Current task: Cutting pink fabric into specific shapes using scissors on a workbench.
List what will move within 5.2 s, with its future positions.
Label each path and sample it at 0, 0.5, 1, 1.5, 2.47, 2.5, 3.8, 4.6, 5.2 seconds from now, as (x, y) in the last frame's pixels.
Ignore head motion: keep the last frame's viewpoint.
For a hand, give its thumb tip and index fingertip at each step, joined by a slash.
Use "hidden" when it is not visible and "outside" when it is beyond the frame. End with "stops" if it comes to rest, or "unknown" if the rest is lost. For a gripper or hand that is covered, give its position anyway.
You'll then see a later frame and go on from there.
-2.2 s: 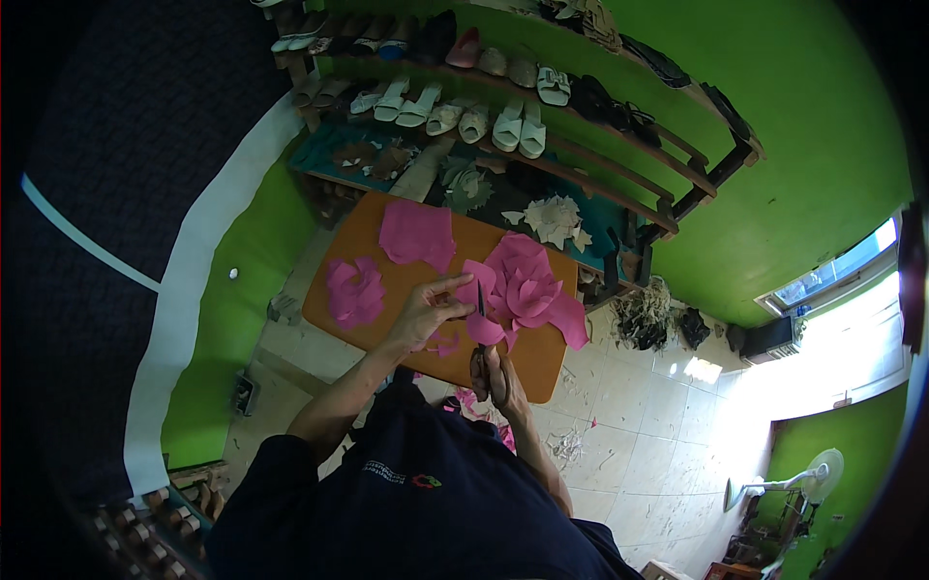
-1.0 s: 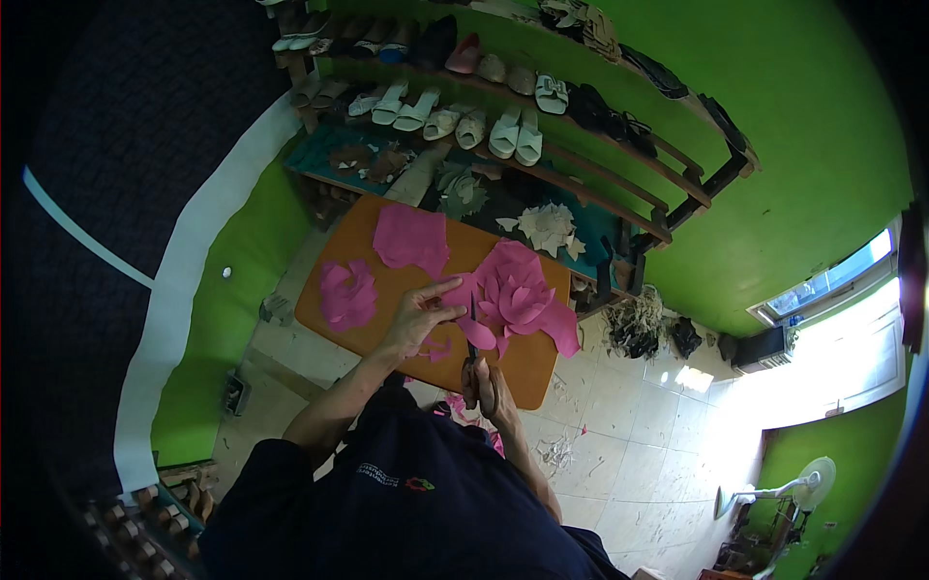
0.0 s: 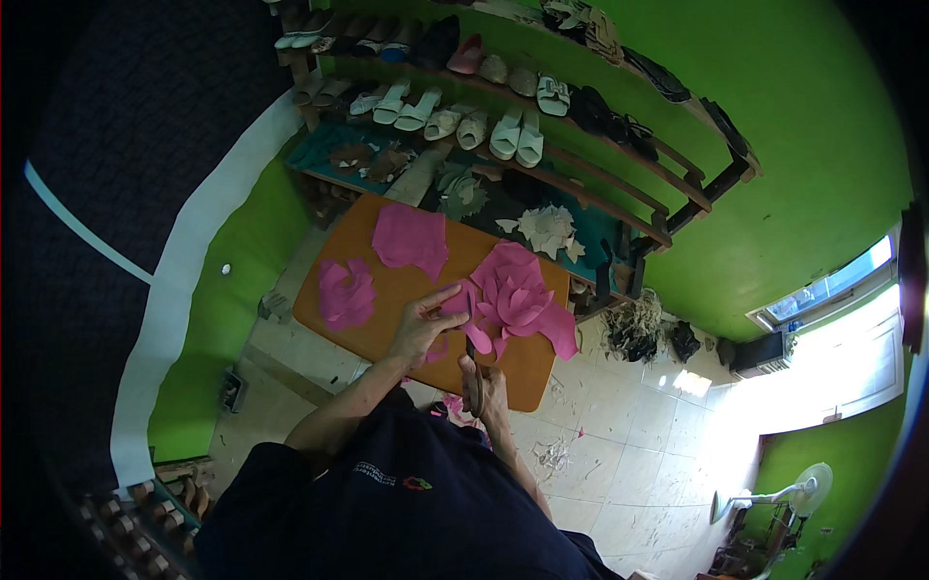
large dark scissors: (472, 352) (474, 361) (448, 392) (471, 409) (521, 435) (522, 436) (515, 425) (489, 422) (468, 408)
small pink fabric piece: (457, 304) (460, 324) (410, 301) (335, 279) hidden hidden hidden hidden hidden
small pink fabric scraps: (436, 348) (436, 348) (436, 348) (436, 348) (493, 327) (495, 330) hidden hidden hidden
left hand: (465, 320)/(461, 288) (468, 342)/(465, 309) (410, 303)/(410, 284) (348, 287)/(333, 271) (482, 340)/(474, 315) (482, 345)/(475, 320) (468, 363)/(474, 357) (442, 277)/(439, 263) (390, 250)/(373, 238)
right hand: (462, 358)/(468, 387) (465, 356)/(468, 382) (441, 400)/(454, 410) (465, 419)/(475, 427) (512, 435)/(509, 465) (513, 436)/(510, 466) (506, 429)/(504, 457) (478, 422)/(472, 451) (459, 410)/(462, 446)

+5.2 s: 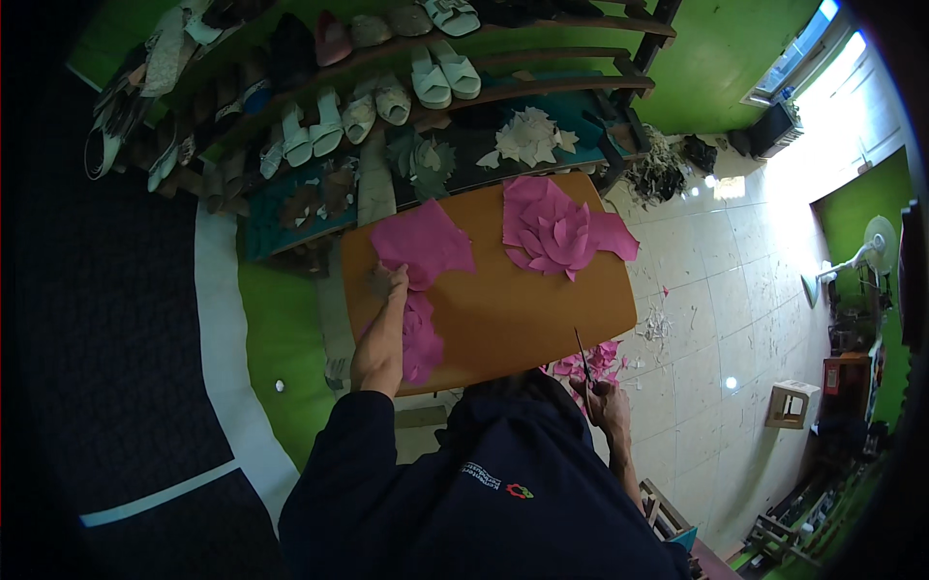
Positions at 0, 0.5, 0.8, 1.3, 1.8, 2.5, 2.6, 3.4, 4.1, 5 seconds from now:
large dark scissors: (586, 373) (576, 364) (550, 356) (515, 327) (523, 315) (516, 304) (514, 303) (515, 315) (518, 322) (519, 323)
large pink fabric sheet: (420, 242) (427, 235) (424, 239) (476, 198) (491, 214) (483, 203) (480, 198) (477, 237) (474, 238) (476, 251)
left hand: (409, 263)/(386, 263) (405, 247)/(392, 233) (424, 250)/(412, 231) (481, 244)/(476, 191) (498, 258)/(500, 208) (491, 264)/(502, 201) (490, 263)/(500, 199) (489, 285)/(500, 216) (485, 271)/(497, 211) (478, 271)/(494, 218)
right hand: (581, 382)/(600, 407) (568, 380)/(583, 393) (540, 370)/(561, 366) (504, 345)/(516, 354) (507, 333)/(526, 346) (493, 337)/(528, 342) (492, 338)/(528, 343) (490, 350)/(530, 350) (495, 352)/(534, 357) (499, 348)/(525, 350)

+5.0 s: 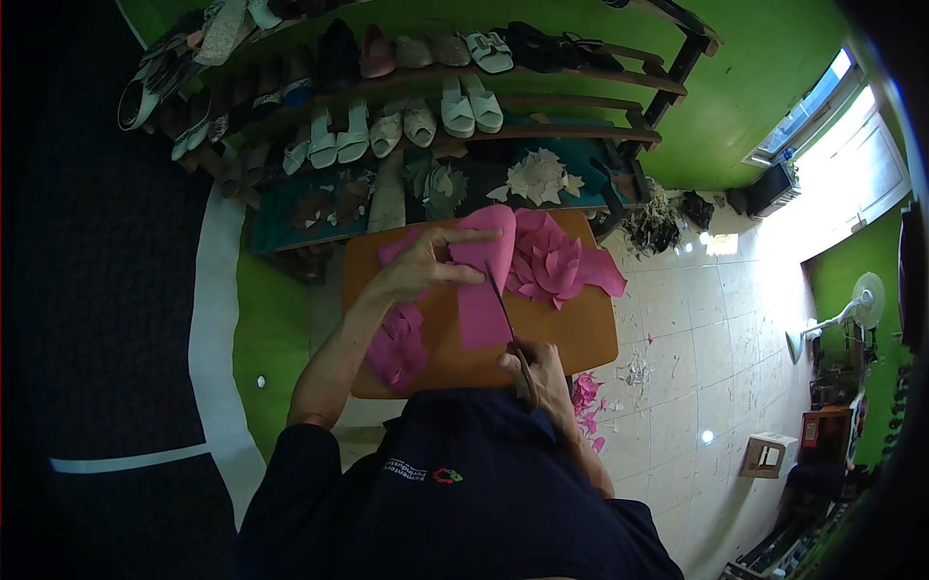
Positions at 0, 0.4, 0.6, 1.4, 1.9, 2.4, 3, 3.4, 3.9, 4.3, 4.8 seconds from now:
large dark scissors: (512, 336) (513, 326) (514, 327) (504, 338) (509, 328) (509, 324) (504, 323) (504, 322) (507, 316) (509, 317) (501, 320)
large pink fabric sheet: (485, 261) (490, 270) (488, 272) (479, 281) (490, 282) (493, 272) (502, 267) (503, 266) (510, 256) (510, 251) (508, 243)
left hand: (482, 282)/(500, 237) (490, 298)/(507, 241) (491, 300)/(507, 243) (462, 293)/(495, 256) (475, 304)/(510, 253) (483, 299)/(509, 241) (481, 296)/(510, 246) (483, 299)/(511, 247) (490, 292)/(507, 238) (482, 281)/(497, 237) (475, 292)/(510, 248)
right hand: (493, 357)/(514, 364) (493, 347)/(501, 349) (492, 348)/(504, 353) (496, 357)/(509, 372) (500, 347)/(506, 365) (500, 341)/(514, 365) (504, 346)/(512, 367) (504, 342)/(511, 359) (506, 338)/(514, 361) (508, 342)/(515, 352) (503, 346)/(516, 361)

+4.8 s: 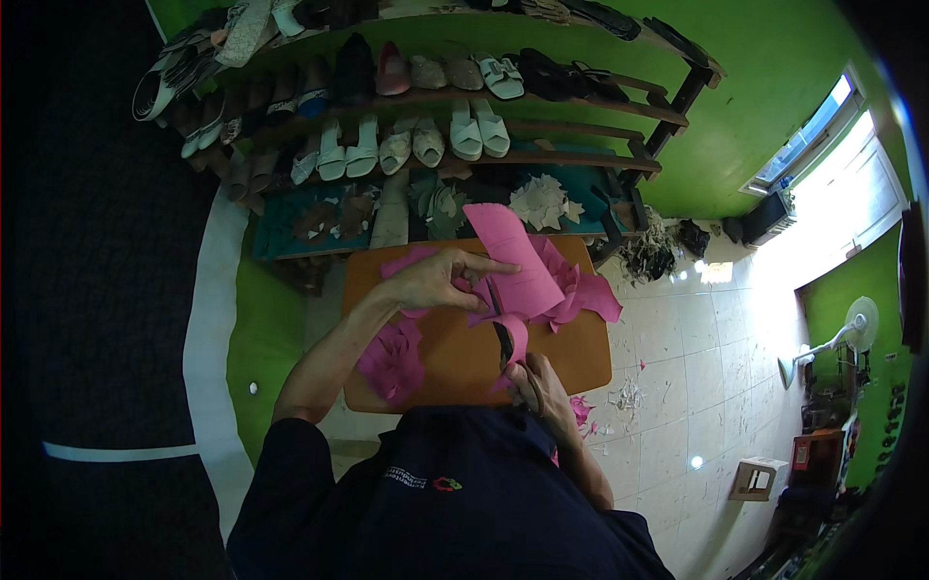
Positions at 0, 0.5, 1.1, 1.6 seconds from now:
left hand: (482, 313)/(517, 272) (490, 314)/(520, 265) (501, 315)/(525, 252) (501, 312)/(524, 254)

